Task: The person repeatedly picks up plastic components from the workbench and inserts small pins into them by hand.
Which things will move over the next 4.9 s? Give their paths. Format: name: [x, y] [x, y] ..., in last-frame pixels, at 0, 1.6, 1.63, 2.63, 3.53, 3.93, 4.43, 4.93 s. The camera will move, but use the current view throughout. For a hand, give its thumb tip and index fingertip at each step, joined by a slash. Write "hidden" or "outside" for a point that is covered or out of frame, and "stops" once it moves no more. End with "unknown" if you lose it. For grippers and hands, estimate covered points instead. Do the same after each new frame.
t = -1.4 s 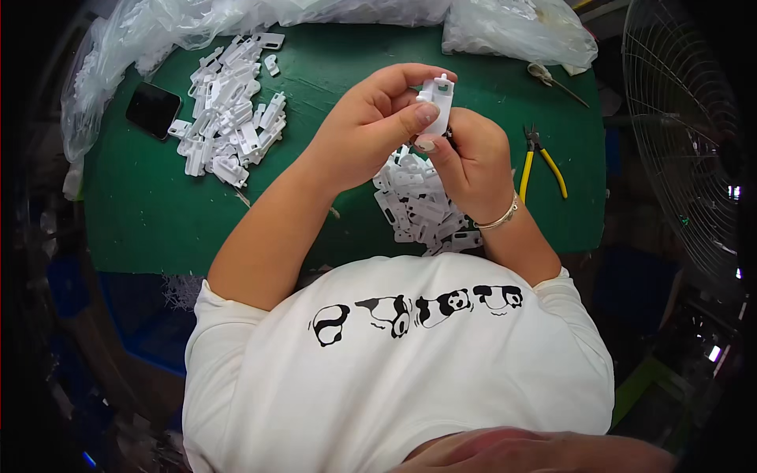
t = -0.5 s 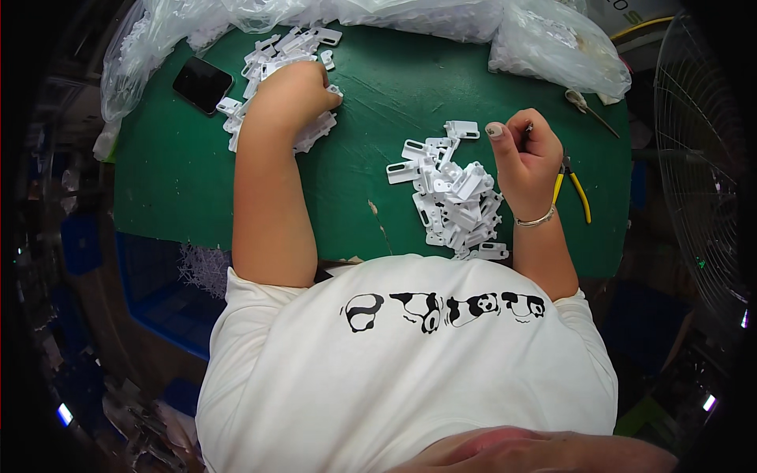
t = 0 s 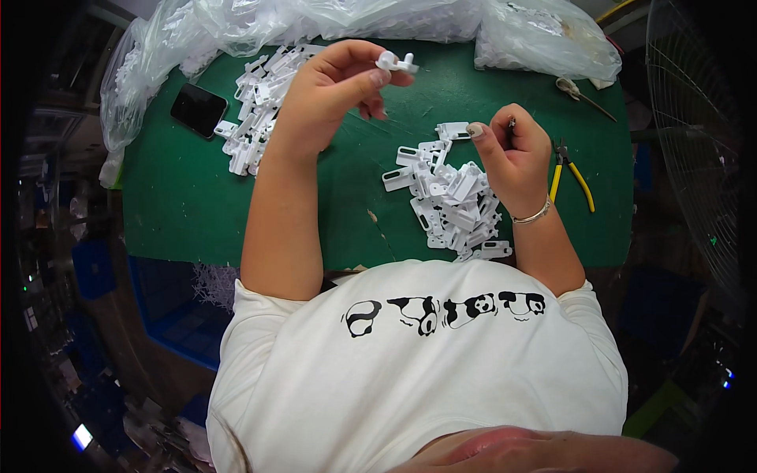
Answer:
small black hand tool: [510, 130] [473, 130] [470, 132] [456, 143] [449, 152] [461, 142] [454, 143] [451, 150]
white slotted plastic housing: [396, 64] [436, 118] [437, 121] [441, 132] stops
left hand: [380, 67]/[390, 58] [439, 90]/[441, 105] [440, 90]/[443, 105] [435, 93]/[456, 102] [439, 94]/[458, 109] [434, 89]/[458, 106] stops
right hand: [466, 129]/[497, 139] [448, 141]/[464, 131] [445, 144]/[462, 132] [433, 163]/[450, 148] [431, 164]/[444, 153] [433, 161]/[456, 146] [431, 161]/[454, 147] [432, 162]/[449, 155]

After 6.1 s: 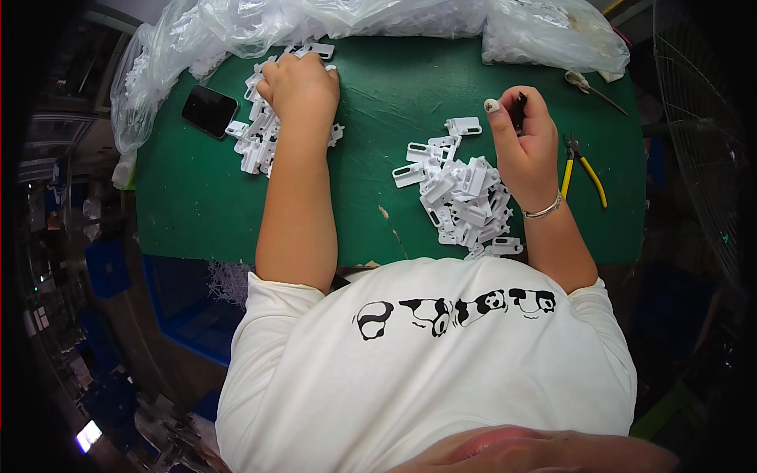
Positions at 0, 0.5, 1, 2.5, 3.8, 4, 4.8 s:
small black hand tool: [519, 111] [519, 110] [499, 120] [496, 115] [488, 132] [487, 136] [496, 132]
small white plastic tab: [331, 70] [392, 68] [465, 98] [445, 98] [485, 123] stops
left hand: [329, 72]/[313, 70] [383, 62]/[384, 62] [451, 96]/[464, 87] [427, 83]/[432, 86] [465, 114]/[465, 123] [467, 116]/[464, 127] [463, 104]/[469, 129]
right hand: [488, 106]/[502, 108] [489, 107]/[501, 109] [469, 125]/[485, 118] [464, 122]/[485, 116] [464, 137]/[479, 137] [465, 140]/[479, 138] [464, 136]/[492, 136]

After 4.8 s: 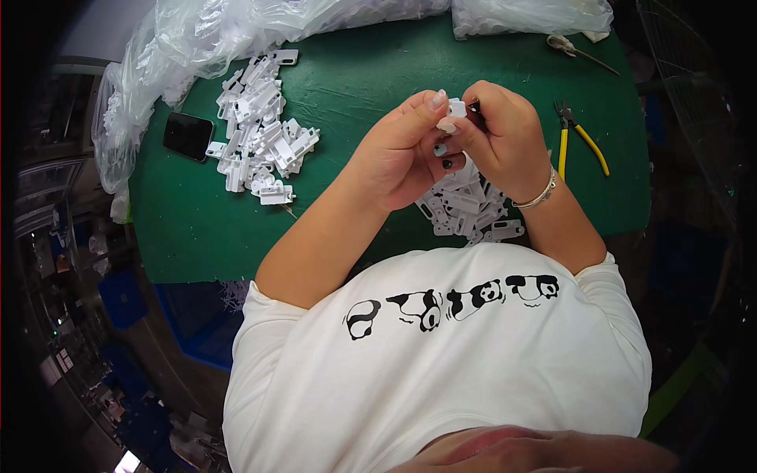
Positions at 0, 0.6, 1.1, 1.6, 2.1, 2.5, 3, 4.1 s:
small black hand tool: [475, 114] [471, 118] [475, 81] [481, 85] [473, 79] [474, 83] [473, 86] [465, 102]
small white plastic tab: [455, 109] [458, 110] [403, 102] hidden hidden hidden hidden hidden
white slotted plastic housing: [285, 57] [285, 57] [285, 57] [285, 57] [288, 55] [290, 54] [292, 52] [438, 90]
left hand: [435, 88]/[445, 115] [440, 89]/[449, 116] [402, 94]/[378, 105] [446, 160]/[452, 133] [300, 66]/[286, 53] [307, 70]/[297, 70] [295, 64]/[282, 58] [416, 94]/[428, 98]
right hand: [441, 122]/[473, 118] [443, 127]/[462, 126] [452, 87]/[476, 95] [460, 90]/[477, 85] [454, 88]/[464, 68] [452, 92]/[463, 74] [449, 94]/[460, 78] [432, 130]/[456, 103]

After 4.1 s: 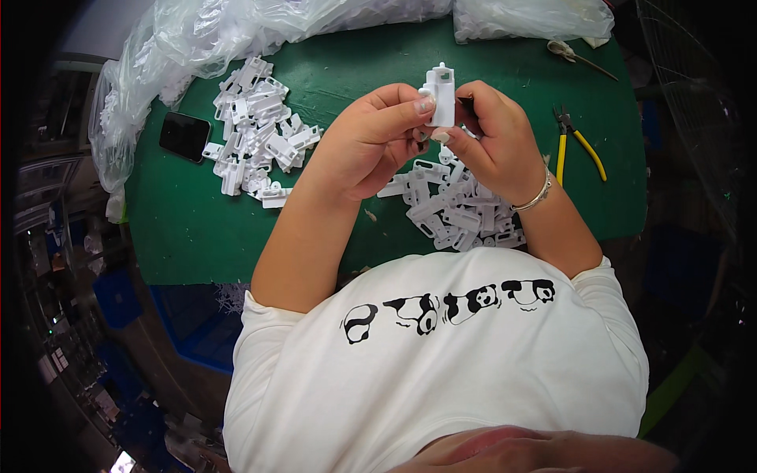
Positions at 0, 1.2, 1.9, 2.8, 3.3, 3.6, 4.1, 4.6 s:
small black hand tool: [466, 108] [463, 118] [474, 115] [485, 103] [489, 99] [485, 100] [484, 110] [476, 112]
white slotted plastic housing: [441, 96] [443, 101] [398, 66] [439, 145] stops
white slotted plastic housing: hidden hidden hidden hidden [271, 80] [356, 87] [431, 101] [444, 106]
left hand: [417, 99]/[429, 103] [423, 102]/[426, 110] [383, 71]/[388, 75] [251, 98]/[248, 92] [262, 92]/[261, 89] [341, 86]/[351, 73] [429, 112]/[437, 76] [429, 106]/[438, 61]
right hand: [433, 135]/[457, 108] [434, 137]/[456, 124] [438, 131]/[468, 126] [444, 112]/[480, 114] [449, 105]/[482, 110] [446, 109]/[478, 112] [449, 121]/[455, 122] [435, 143]/[458, 117]

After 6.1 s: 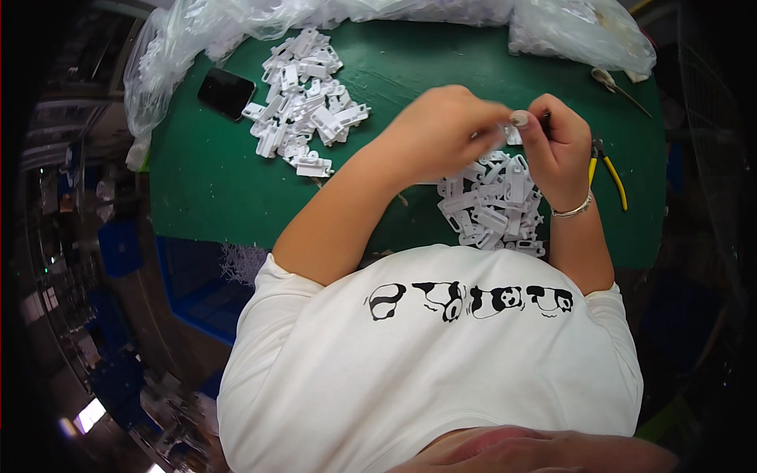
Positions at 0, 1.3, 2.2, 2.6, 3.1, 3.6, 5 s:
small black hand tool: [545, 123] [536, 111] [522, 110] [518, 108] [510, 111] [502, 127] [520, 88]
white slotted plastic housing: [511, 134] [481, 139] [481, 139] [481, 139] [481, 139] [481, 139] hidden
white slotted plastic housing: hidden [351, 73] [496, 87] [499, 96] [493, 99] [495, 100] [476, 117]
left hand: [493, 135]/[505, 115] [345, 67]/[339, 68] [470, 88]/[483, 85] [474, 98]/[486, 99] [478, 106]/[483, 105] [477, 105]/[481, 105] [461, 115]/[456, 107]
right hand: [509, 115]/[530, 129] [495, 111]/[526, 125] [486, 121]/[513, 116] [487, 128]/[509, 114] [483, 132]/[508, 124] [475, 141]/[492, 132] [493, 94]/[514, 98]

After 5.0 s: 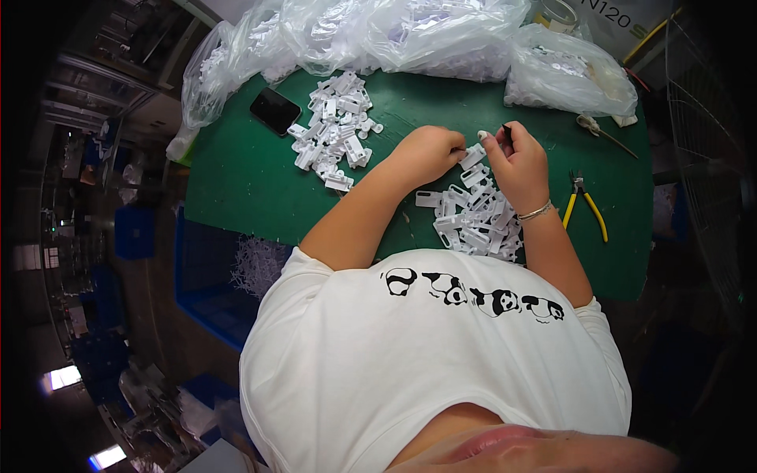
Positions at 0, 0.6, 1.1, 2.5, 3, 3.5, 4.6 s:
small black hand tool: [507, 134] [507, 134] [497, 139] [483, 170] [482, 170] [515, 159] [491, 157]
white slotted plastic housing: [472, 156] [462, 171] [462, 171] hidden hidden hidden hidden
white slotted plastic housing: hidden hidden hidden [473, 149] [472, 150] [480, 180] hidden
left hand: [462, 156]/[459, 149] [425, 157]/[428, 137] [356, 148]/[356, 134] [464, 134]/[475, 130] [464, 132]/[475, 131] [481, 162]/[484, 156] [452, 131]/[451, 145]
right hand: [484, 137]/[503, 142] [483, 135]/[500, 141] [476, 140]/[494, 145] [452, 182]/[478, 176] [452, 177]/[480, 175] [476, 163]/[508, 164] [457, 173]/[484, 159]

